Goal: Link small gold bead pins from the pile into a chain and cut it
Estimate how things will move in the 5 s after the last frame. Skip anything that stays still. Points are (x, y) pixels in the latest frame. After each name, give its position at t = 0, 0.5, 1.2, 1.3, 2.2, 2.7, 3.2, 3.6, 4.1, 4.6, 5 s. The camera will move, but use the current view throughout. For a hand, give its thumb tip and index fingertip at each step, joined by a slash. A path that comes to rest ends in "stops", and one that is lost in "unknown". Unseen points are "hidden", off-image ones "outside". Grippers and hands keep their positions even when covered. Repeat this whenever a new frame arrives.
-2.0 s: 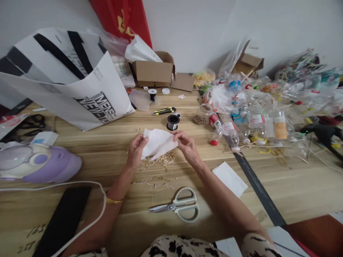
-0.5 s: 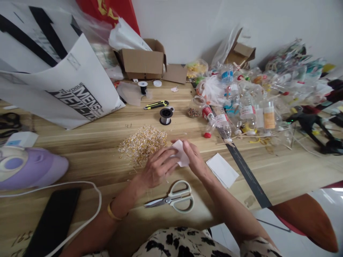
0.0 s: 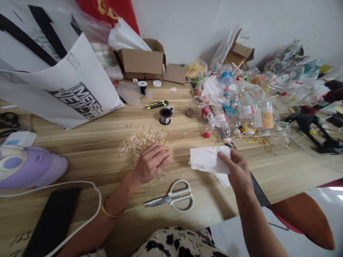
creased white tissue: (209, 159) (219, 167) (224, 168) (222, 169) (173, 158) (89, 134) (78, 144) (83, 146) (82, 142) (75, 140) (75, 142)
left hand: (169, 158)/(173, 157) (158, 146)/(161, 147) (163, 150)/(164, 153) (164, 151)/(165, 154) (171, 157)/(169, 143) (84, 141)/(96, 142) (74, 146)/(83, 148) (90, 156)/(94, 152) (84, 150)/(83, 149) (87, 140)/(91, 142) (149, 152)/(150, 148)
right hand: (218, 154)/(219, 153) (228, 167)/(228, 153) (232, 165)/(231, 164) (229, 167)/(229, 165) (178, 150)/(174, 151) (167, 142)/(166, 144) (169, 146)/(169, 149) (169, 147)/(169, 150) stops

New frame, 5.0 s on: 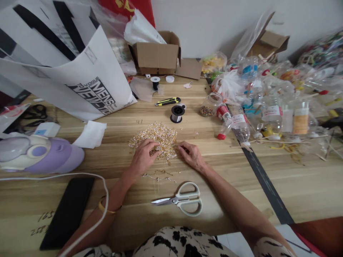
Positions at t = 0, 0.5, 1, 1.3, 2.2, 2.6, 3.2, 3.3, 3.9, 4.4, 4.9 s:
left hand: (158, 150)/(160, 146) (162, 154)/(166, 150) (165, 154)/(168, 150) (163, 152)/(165, 153) (161, 150)/(163, 152) (162, 150)/(164, 153) (161, 150)/(163, 150) (161, 150)/(163, 151) (164, 156)/(166, 157) (152, 173)/(153, 177) (143, 176)/(145, 180)
right hand: (179, 148)/(176, 150) (176, 150)/(174, 151) (169, 153)/(168, 153) (171, 152)/(171, 153) (173, 153)/(171, 153) (173, 154)/(171, 154) (178, 173)/(174, 175) (178, 173)/(175, 175) (181, 169)/(177, 170) (174, 183)/(172, 180) (179, 184)/(174, 182)

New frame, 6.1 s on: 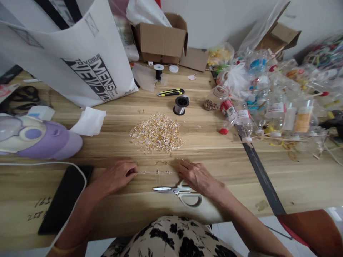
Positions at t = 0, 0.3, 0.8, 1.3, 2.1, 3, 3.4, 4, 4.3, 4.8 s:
white-handled scissors: (178, 191) (178, 191) (175, 202) (181, 200) stops
left hand: (134, 172)/(132, 177) (140, 170)/(139, 176) (157, 175)/(153, 180) (157, 178)/(155, 182) (158, 161)/(157, 163) (152, 162)/(151, 167) (158, 162)/(157, 166) (168, 160)/(166, 165) (167, 160)/(166, 164) (167, 156)/(169, 156)
right hand: (181, 175)/(177, 173) (179, 191)/(177, 185) (177, 204)/(176, 200) (171, 171)/(169, 171) (172, 166)/(172, 167) (177, 158)/(176, 159) (179, 159)/(177, 160) (180, 157)/(179, 157) (174, 155)/(173, 156) (174, 152)/(173, 153)

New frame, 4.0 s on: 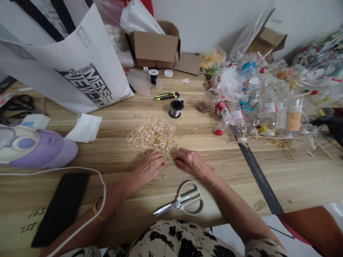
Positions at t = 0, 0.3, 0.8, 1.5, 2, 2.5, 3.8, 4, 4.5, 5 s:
short gold bead pin link: hidden hidden (165, 158) (166, 155) (165, 156) (165, 155) (165, 155) (165, 155) (162, 155) (156, 162)
left hand: (164, 163)/(162, 168) (164, 163)/(162, 168) (163, 159)/(165, 160) (164, 156)/(165, 156) (164, 156)/(163, 157) (164, 156)/(164, 155) (165, 155)/(164, 157) (164, 154)/(162, 156) (160, 150)/(158, 152) (155, 157)/(157, 161)
right hand: (176, 160)/(175, 160) (170, 159)/(169, 159) (171, 155)/(169, 156) (168, 156)/(168, 156) (167, 157)/(167, 157) (168, 157)/(167, 155) (167, 157)/(168, 157) (167, 159)/(167, 158) (165, 162)/(165, 161) (159, 170)/(160, 170)

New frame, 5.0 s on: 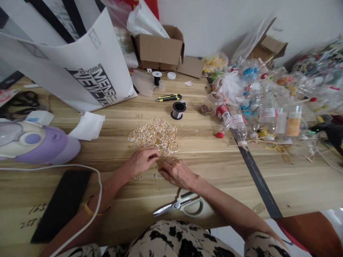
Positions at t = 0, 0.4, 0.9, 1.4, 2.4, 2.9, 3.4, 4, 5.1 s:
white-handled scissors: (178, 204) (178, 204) (178, 204) (178, 204) (178, 204) (187, 191) (183, 183) (178, 179) (174, 177)
left hand: (157, 157)/(159, 161) (158, 166)/(156, 170) (156, 165)/(157, 169) (159, 165)/(159, 170) (159, 165)/(159, 169) (162, 164)/(158, 170) (161, 163)/(159, 168) (155, 163)/(156, 163) (153, 165)/(156, 160)
right hand: (160, 170)/(161, 170) (161, 168)/(161, 168) (163, 167)/(163, 167) (163, 168)/(163, 167) (195, 204)/(179, 200) (204, 204)/(188, 190) (189, 193)/(182, 180) (180, 190)/(176, 175) (177, 186)/(173, 171)

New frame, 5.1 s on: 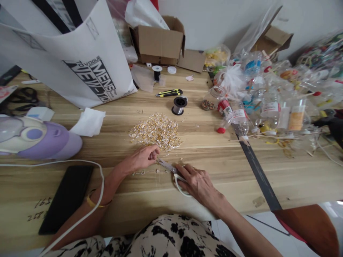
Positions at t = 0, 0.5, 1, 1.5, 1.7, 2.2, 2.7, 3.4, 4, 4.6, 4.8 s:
white-handled scissors: (176, 171) (176, 171) (175, 171) (179, 171) (187, 178) (180, 193) stops
left hand: (154, 160)/(158, 156) (153, 160)/(157, 156) (154, 162)/(157, 156) (154, 162)/(158, 156) (158, 163)/(157, 161) (159, 162)/(159, 165) stops
right hand: (178, 180)/(174, 166) (179, 178)/(174, 166) (178, 178)/(174, 166) (184, 179)/(179, 168) (192, 186)/(186, 177) (191, 199)/(180, 192) (190, 182)/(186, 184) (178, 153)/(177, 154) (166, 162)/(165, 161) (174, 159)/(172, 161) (175, 159)/(173, 161)

